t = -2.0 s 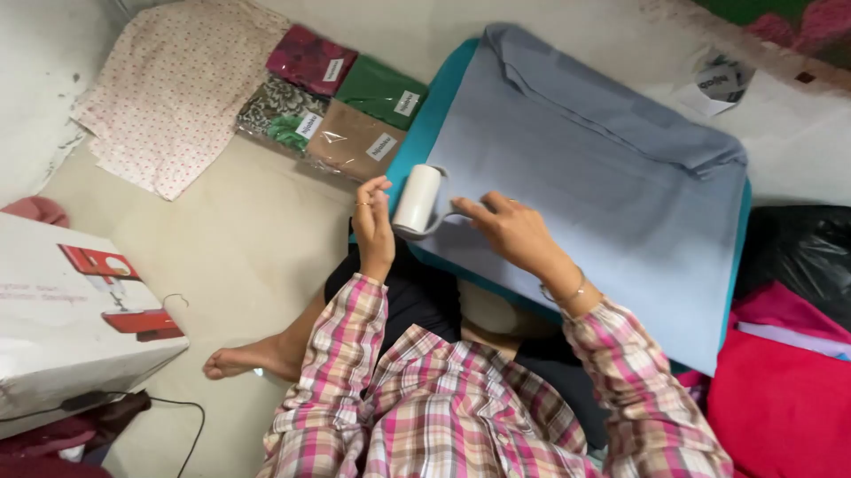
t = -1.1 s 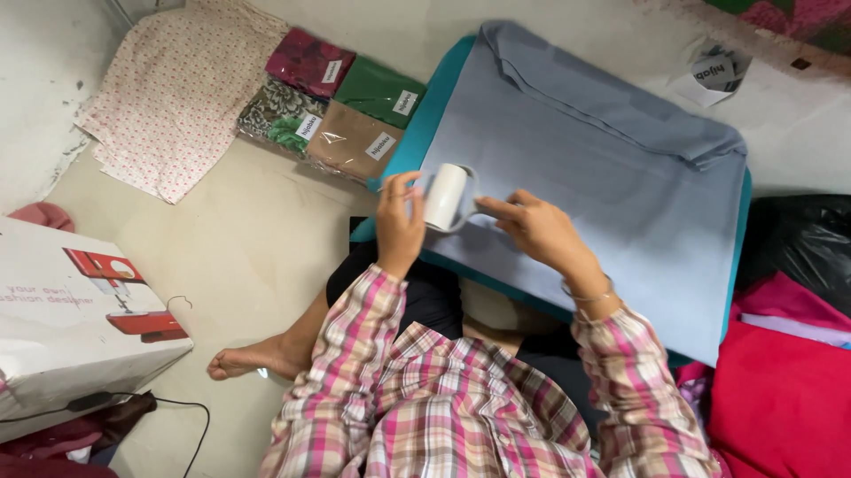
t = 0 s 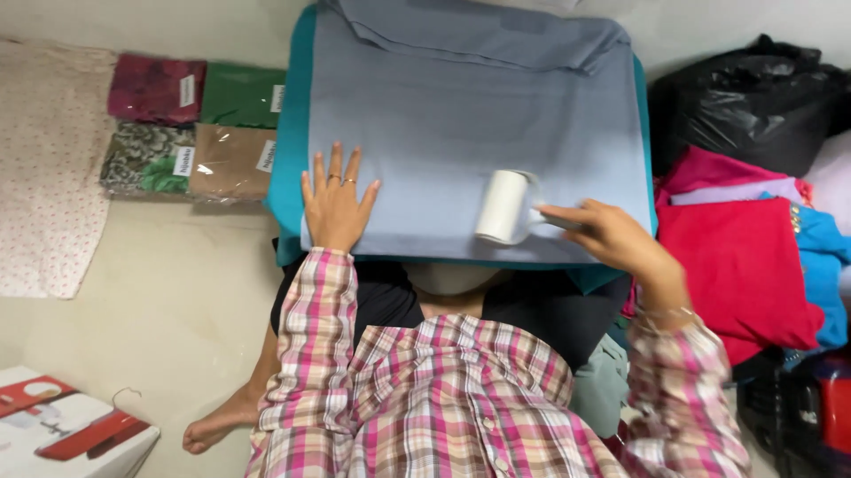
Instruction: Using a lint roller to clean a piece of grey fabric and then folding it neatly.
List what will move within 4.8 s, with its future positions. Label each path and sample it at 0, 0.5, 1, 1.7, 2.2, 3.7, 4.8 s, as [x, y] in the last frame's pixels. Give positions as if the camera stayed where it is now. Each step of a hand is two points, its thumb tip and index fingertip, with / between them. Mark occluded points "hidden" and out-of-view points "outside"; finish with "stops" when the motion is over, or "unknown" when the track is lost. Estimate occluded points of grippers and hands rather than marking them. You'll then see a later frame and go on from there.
white lint roller: [512, 208] [613, 153] [607, 145] [625, 83] [627, 215] [528, 128] [451, 213]
left hand: [376, 182]/[356, 149] [378, 183]/[356, 151] [377, 184]/[356, 153] [375, 182]/[355, 152] [370, 181]/[341, 153] [317, 156]/[306, 148] [300, 170]/[290, 151]
right hand: [563, 235]/[538, 207] [620, 196]/[625, 163] [603, 188]/[616, 161] [621, 117]/[633, 96] [625, 262]/[636, 235] [530, 177]/[536, 144] [459, 273]/[461, 236]

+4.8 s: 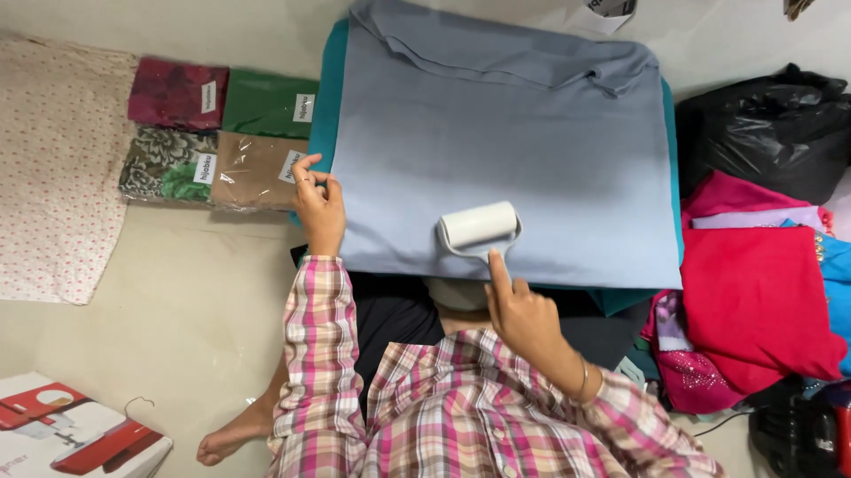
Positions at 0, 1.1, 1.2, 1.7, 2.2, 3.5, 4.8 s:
white lint roller: [481, 231] [338, 121] [331, 120] [366, 270] [471, 253] [662, 134] [677, 87]
left hand: [327, 181]/[319, 162] [340, 259]/[324, 239] [335, 260]/[319, 245] [329, 265]/[321, 256] [324, 266]/[332, 262] [453, 191]/[442, 157] [453, 188]/[439, 156]
right hand: [487, 291]/[491, 254] [375, 165]/[364, 133] [364, 166]/[354, 130] [442, 301]/[419, 274] [545, 255]/[517, 241] [645, 184]/[651, 157] [639, 128]/[652, 104]

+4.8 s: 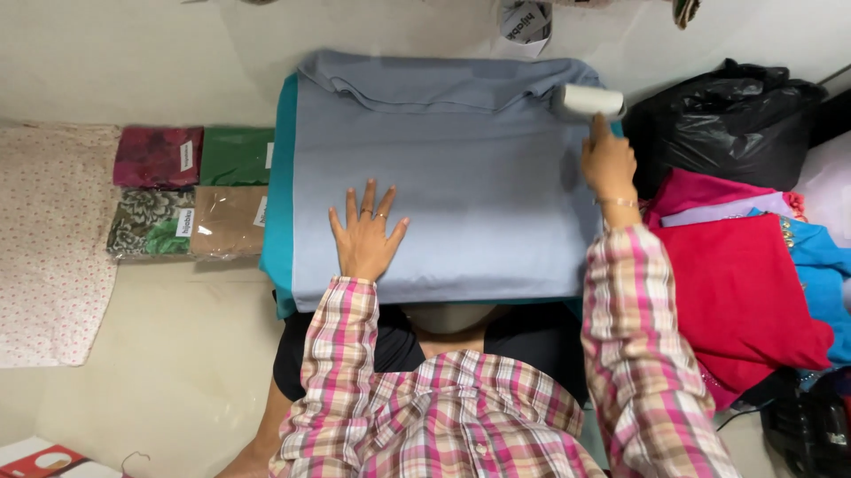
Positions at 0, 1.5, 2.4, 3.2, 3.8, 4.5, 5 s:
white lint roller: [593, 105] [745, 102] stops
grey fabric: [448, 179] [466, 180] [462, 191] [455, 202] [460, 200] [452, 209] [454, 216]
left hand: [408, 219]/[393, 190] [352, 127]/[365, 89] [350, 119]/[337, 91] [285, 172]/[299, 178] [311, 132]/[303, 111] [307, 189]/[314, 175] [304, 206]/[313, 201]
right hand: [586, 140]/[596, 116] [605, 136]/[614, 116] [635, 110]/[634, 88] [636, 186]/[624, 170] [606, 162]/[626, 139] [613, 185]/[612, 175] [628, 192]/[623, 183]

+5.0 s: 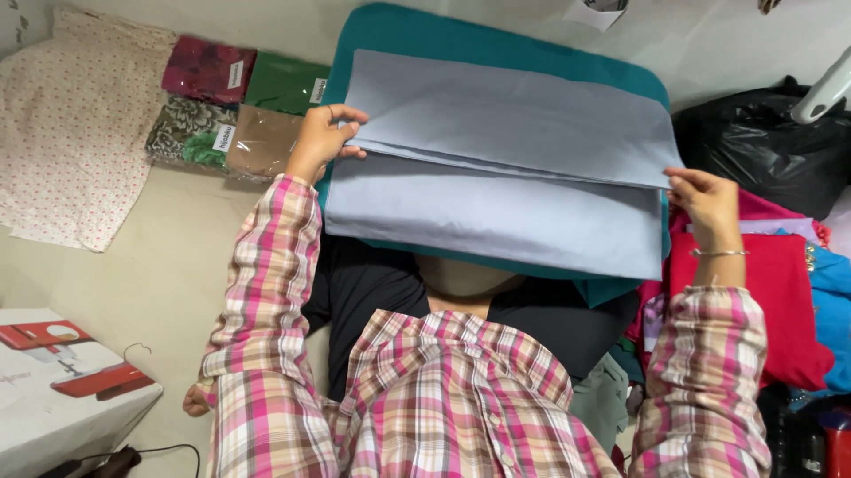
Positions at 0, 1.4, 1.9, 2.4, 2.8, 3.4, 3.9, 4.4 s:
left hand: [358, 124]/[367, 120] [333, 223]/[336, 221] [331, 138]/[335, 141] [344, 84]/[343, 89] [352, 115]/[340, 109] [363, 66]/[366, 47] [362, 55]/[366, 38] [364, 58]/[371, 40]
right hand: [672, 179]/[669, 169] [656, 277]/[661, 280] [701, 196]/[698, 195] [703, 142]/[710, 146] [651, 157]/[662, 147] [655, 124]/[660, 109] [641, 116]/[649, 122] [641, 129]/[664, 116]

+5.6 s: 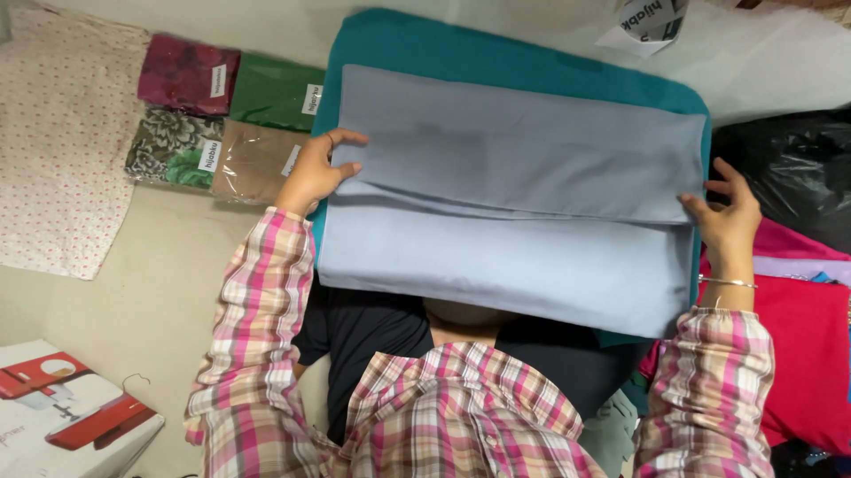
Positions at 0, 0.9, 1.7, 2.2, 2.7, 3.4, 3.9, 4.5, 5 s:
white lint roller: outside outside outside [657, 170] [363, 157] [353, 173] [400, 199] [478, 217] [539, 149]
left hand: [359, 166]/[366, 142] [351, 74]/[351, 48] [348, 76]/[344, 57] [349, 126]/[337, 98] [351, 135]/[338, 88] [360, 146]/[355, 91] [388, 134]/[380, 105] [387, 135]/[376, 104] [385, 133]/[373, 103]
right hand: [682, 195]/[719, 160] [479, 164]/[480, 132] outside unknown

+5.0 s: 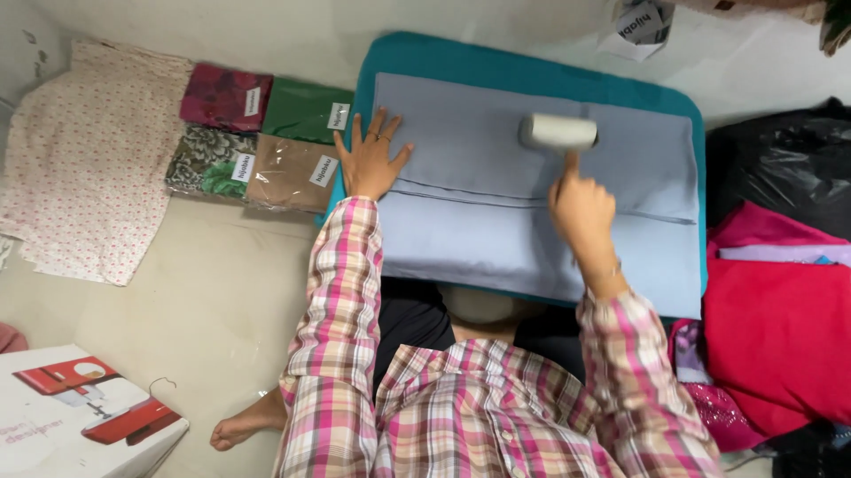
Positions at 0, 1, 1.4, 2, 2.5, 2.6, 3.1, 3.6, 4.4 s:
white lint roller: [562, 138] [674, 200] [678, 172] [519, 240] [460, 247] [517, 273] [563, 166] [554, 171] [654, 218]
left hand: [410, 145]/[398, 120] [409, 146]/[398, 121] [406, 145]/[395, 121] [371, 246]/[350, 230] [354, 260]/[338, 251] [370, 252]/[353, 237] [502, 208]/[502, 194] [500, 207]/[500, 197] [494, 204]/[499, 198]
right hand: [561, 186]/[574, 158] [661, 248]/[681, 223] [663, 221]/[681, 194] [572, 287]/[554, 261] [513, 288]/[491, 263] [564, 321]/[547, 293] [579, 216]/[579, 184] [557, 225]/[564, 190] [641, 264]/[658, 236]

